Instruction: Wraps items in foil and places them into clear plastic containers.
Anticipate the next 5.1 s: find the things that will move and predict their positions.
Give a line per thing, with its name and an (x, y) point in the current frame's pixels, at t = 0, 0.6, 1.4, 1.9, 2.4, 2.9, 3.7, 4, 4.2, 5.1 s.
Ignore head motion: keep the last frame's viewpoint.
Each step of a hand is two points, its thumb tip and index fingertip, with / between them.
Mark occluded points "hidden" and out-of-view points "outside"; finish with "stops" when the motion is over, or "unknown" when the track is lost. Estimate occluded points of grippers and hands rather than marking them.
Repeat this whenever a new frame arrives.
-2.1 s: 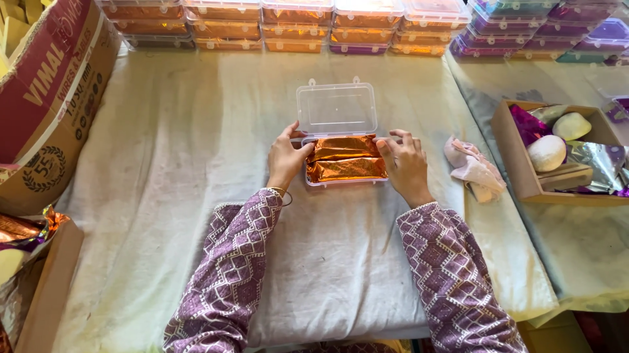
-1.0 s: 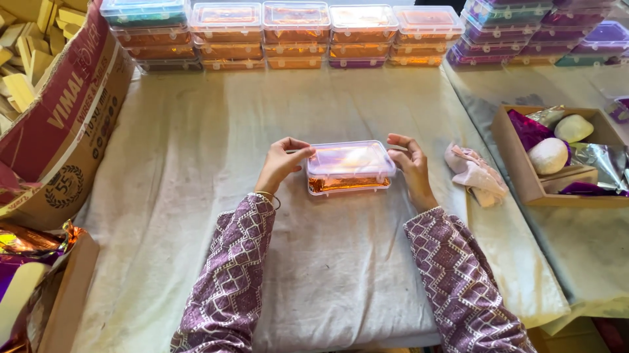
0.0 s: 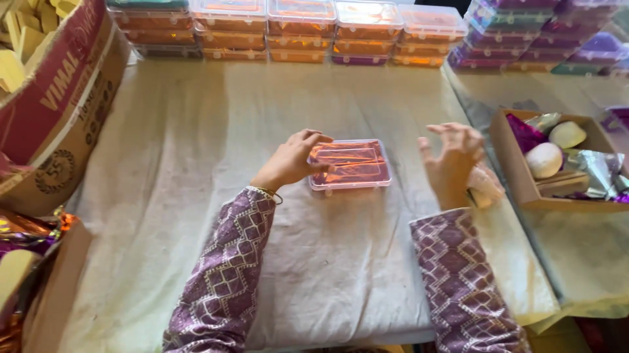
pale pink cloth: (482, 183) (460, 144) (310, 163) (307, 169) (304, 168) (356, 164) (303, 163) (324, 177) (361, 158) (315, 159)
left hand: (330, 165)/(328, 138) (331, 202)/(337, 150) (313, 187)/(311, 132) (310, 195)/(309, 133) (307, 192)/(305, 128) stops
right hand: (420, 142)/(431, 130) (462, 149)/(463, 137) (318, 192)/(319, 160) (318, 194)/(319, 167) (310, 195)/(315, 158) (352, 164)/(360, 162) (310, 187)/(312, 158) (328, 180)/(332, 169) (361, 157)/(368, 154) (318, 184)/(325, 149)

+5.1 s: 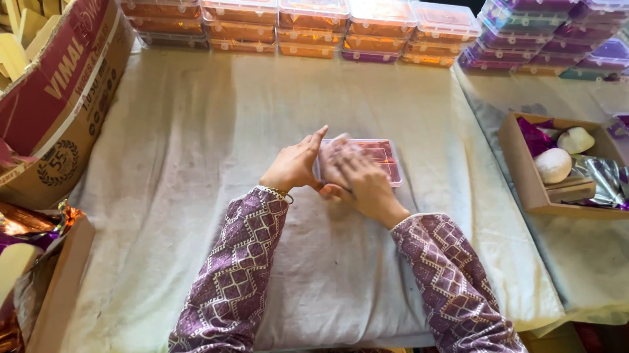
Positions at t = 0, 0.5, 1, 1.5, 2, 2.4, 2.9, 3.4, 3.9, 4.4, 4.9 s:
pale pink cloth: (337, 160) (383, 161) (369, 145) (336, 168) (361, 168) (363, 147) (342, 170) (342, 168) (374, 150) (364, 173) (422, 160)
left hand: (323, 195)/(322, 125) (321, 195)/(325, 131) (323, 195)/(322, 129) (321, 198)/(319, 129) (320, 196)/(320, 126) (321, 197)/(316, 121) (320, 196)/(318, 123) (320, 196)/(318, 123) (322, 197)/(319, 123) (324, 197)/(330, 133) (366, 205)/(379, 159)
right hand: (332, 184)/(341, 149) (379, 172)/(383, 162) (362, 166)/(363, 144) (331, 191)/(321, 167) (370, 177)/(366, 167) (354, 165)/(359, 148) (341, 193)/(331, 169) (352, 185)/(345, 166) (353, 168)/(371, 137) (357, 185)/(354, 173) (432, 142)/(423, 170)

